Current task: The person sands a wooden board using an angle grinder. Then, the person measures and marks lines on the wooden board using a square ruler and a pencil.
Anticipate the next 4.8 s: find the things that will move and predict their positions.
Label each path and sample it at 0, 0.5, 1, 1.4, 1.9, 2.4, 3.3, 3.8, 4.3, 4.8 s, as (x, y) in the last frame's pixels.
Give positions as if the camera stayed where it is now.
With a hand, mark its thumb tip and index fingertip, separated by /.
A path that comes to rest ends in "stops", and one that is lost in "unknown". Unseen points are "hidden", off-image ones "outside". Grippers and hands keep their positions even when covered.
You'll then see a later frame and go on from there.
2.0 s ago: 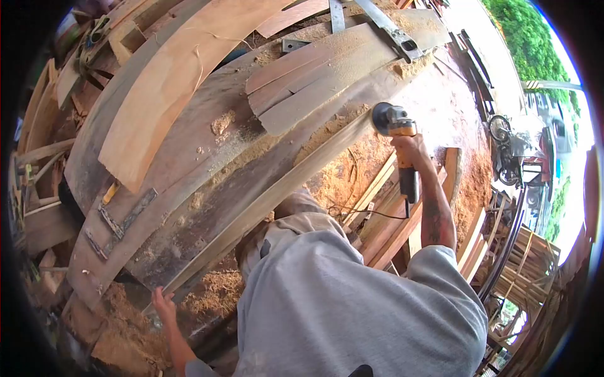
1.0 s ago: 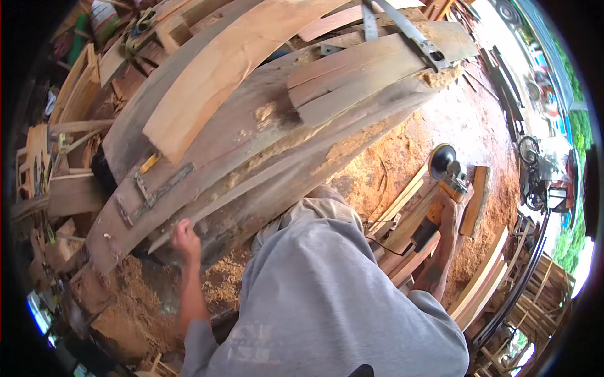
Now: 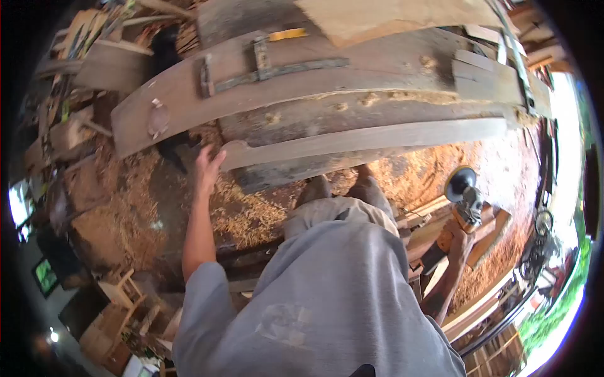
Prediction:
long wooden board with rounded end: (363, 139) (373, 151) (364, 154) (340, 154) (372, 140) (397, 140) (395, 150) (381, 142) stops
orange angle grinder with sanding disc: (462, 217) (365, 212) (285, 223) (403, 183) (448, 207) (385, 188) (522, 152) (535, 171) (533, 171) (539, 127)
left hand: (223, 150)/(210, 142) (248, 157)/(258, 147) (245, 159)/(257, 150) (215, 160)/(224, 154) (280, 171)/(278, 139) (299, 166)/(309, 143) (279, 172)/(288, 148) (404, 135)/(407, 104) (501, 191)/(495, 174) (520, 171)/(509, 124)
right hand: (452, 223)/(454, 218) (356, 241)/(366, 212) (293, 247)/(298, 208) (393, 206)/(400, 203) (434, 217)/(438, 214) (383, 204)/(391, 191) (519, 152)/(517, 153) (532, 169)/(529, 170) (531, 173)/(527, 162) (545, 137)/(531, 115)

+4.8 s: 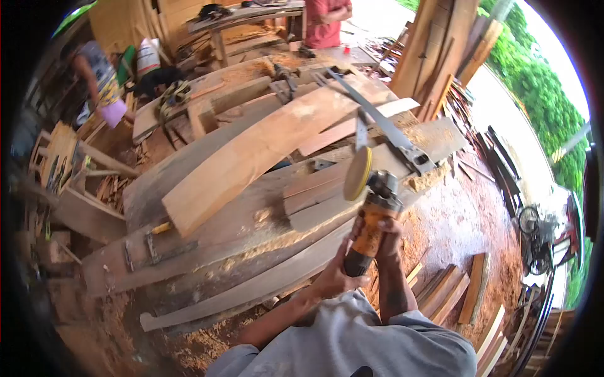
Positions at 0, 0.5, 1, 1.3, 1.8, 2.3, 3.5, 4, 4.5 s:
long wooden board with rounded end: (274, 281) (274, 281) (267, 288) (268, 282) (257, 289) (227, 306) (190, 376) hidden hidden
orange angle grinder with sanding disc: (373, 217) (389, 163) (388, 164) (381, 158) (386, 158) (391, 157) (383, 153) (378, 155) (378, 155)
left hand: (369, 277)/(346, 233) (401, 230)/(374, 199) (248, 296)/(240, 303) (233, 280)/(226, 311) (230, 292)/(229, 323) (188, 323)/(190, 337) outside unknown
right hand: (382, 224)/(360, 209) (391, 175)/(386, 172) (393, 169)/(387, 171) (387, 172)/(383, 170) (385, 176)/(382, 171) (387, 169)/(385, 156) (390, 172)/(393, 149) (395, 189)/(404, 159) (304, 233)/(306, 201)

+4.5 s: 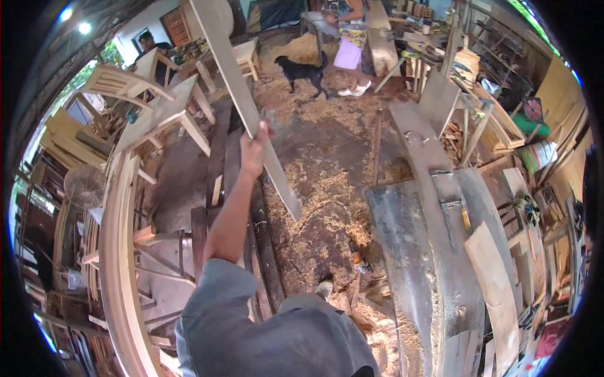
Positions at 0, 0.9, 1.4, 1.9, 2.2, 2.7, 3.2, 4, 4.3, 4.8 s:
long wooden board with rounded end: (241, 94) (282, 225) (290, 219) (308, 220) (297, 216) (280, 209) (262, 226) (303, 201) (352, 210) (375, 234)
yellow pencil: hidden hidden (476, 317) (477, 351) (480, 345) (479, 312) (465, 266) (464, 291) (458, 321) (449, 326)
left hand: (263, 123)/(270, 124) (268, 198)/(265, 195) (282, 198)/(279, 188) (302, 204)/(299, 189) (291, 203)/(289, 189) (283, 200)/(286, 192) (277, 215)/(281, 204) (310, 200)/(308, 189) (352, 200)/(352, 187) (377, 209)/(377, 201)
right hand: (457, 349)/(479, 351) outside (460, 318)/(465, 312) (461, 349)/(469, 345) (463, 344)/(470, 340) (461, 312)/(467, 310) (449, 268)/(453, 264) (446, 294)/(456, 287) (444, 320)/(441, 318) (439, 325)/(438, 321)

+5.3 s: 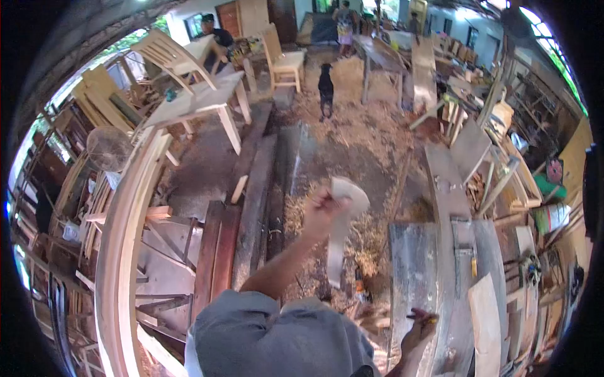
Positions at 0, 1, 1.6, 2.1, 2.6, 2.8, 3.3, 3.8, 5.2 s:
long wooden board with rounded end: (338, 231) (306, 191) (325, 190) (356, 210) (393, 262) (387, 289) (396, 331) stops
yellow pencil: (427, 319) (415, 251) (344, 202) (371, 228) (411, 257) (425, 267) hidden hidden hidden
left hand: (346, 201)/(343, 195) (310, 139)/(317, 154) (314, 69)/(319, 79) (380, 92)/(387, 95) (401, 141)/(401, 146) (396, 172)/(395, 176) (432, 236)/(435, 225) (395, 345)/(413, 351) outside
right hand: (424, 313)/(420, 315) (406, 248)/(405, 248) (330, 202)/(344, 201) (365, 226)/(374, 225) (408, 234)/(413, 250) (428, 261)/(426, 270) outside outside outside

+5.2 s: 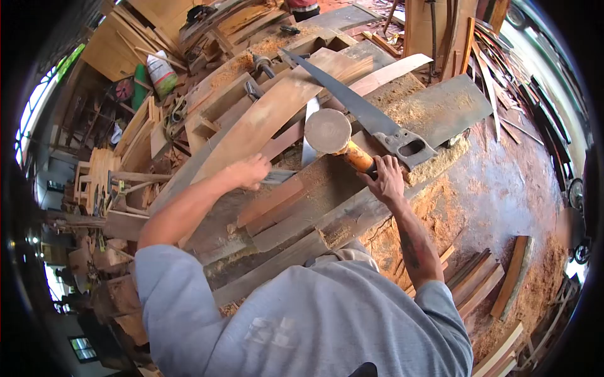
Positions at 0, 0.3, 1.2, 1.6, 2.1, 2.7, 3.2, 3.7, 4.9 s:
metal square ruler with black handle: (308, 156) (240, 177) (215, 313) (237, 295) (265, 277) (261, 280) (263, 276) stops
yellow pencil: hidden hidden hidden (317, 252) (321, 237) hidden hidden (313, 295) (307, 282)
left hand: (253, 182)/(265, 167) (197, 180)/(200, 177) (201, 311)/(193, 302) (220, 282)/(212, 271) (253, 283)/(229, 273) stops
right hand: (360, 175)/(375, 159) (358, 173)/(372, 158) (295, 271)/(295, 259) (315, 251)/(315, 245) (322, 240)/(324, 232) (332, 255)/(317, 243) (345, 294)/(353, 275) (307, 304)/(315, 286) (299, 286)/(298, 278)

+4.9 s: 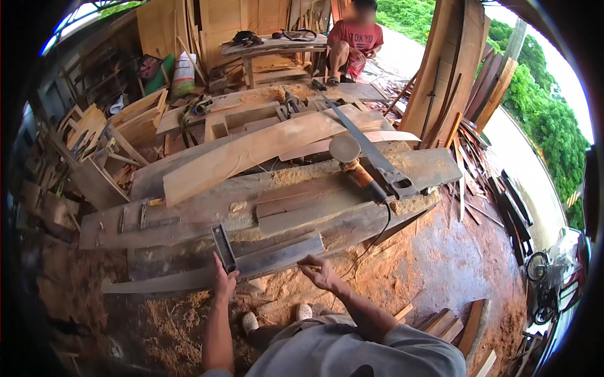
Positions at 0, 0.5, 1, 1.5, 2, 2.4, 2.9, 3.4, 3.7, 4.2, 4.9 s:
metal square ruler with black handle: (257, 263) (253, 265) (255, 265) (254, 263) (252, 263) (254, 263) (255, 262) (263, 290) (242, 290) (293, 290) (359, 266)
yellow pencil: (310, 266) (298, 257) (285, 262) (279, 262) (278, 263) (278, 262) hidden hidden hidden hidden hidden
left hand: (234, 272)/(212, 252) (237, 271)/(215, 253) (238, 270)/(216, 252) (237, 270)/(216, 253) (237, 269)/(215, 251) (237, 270)/(216, 251) (236, 274)/(216, 254) (239, 306)/(220, 290) (237, 315)/(209, 294) (323, 316)/(329, 299) (196, 289)/(196, 262)
right hand: (302, 267)/(300, 262) (291, 259)/(290, 257) (279, 265)/(279, 262) (273, 265)/(272, 263) (272, 266)/(272, 263) (271, 266)/(271, 264) (271, 270)/(271, 268) (308, 296)/(303, 290) (323, 276)/(326, 254) (327, 287)/(331, 290) (380, 293)/(379, 305)

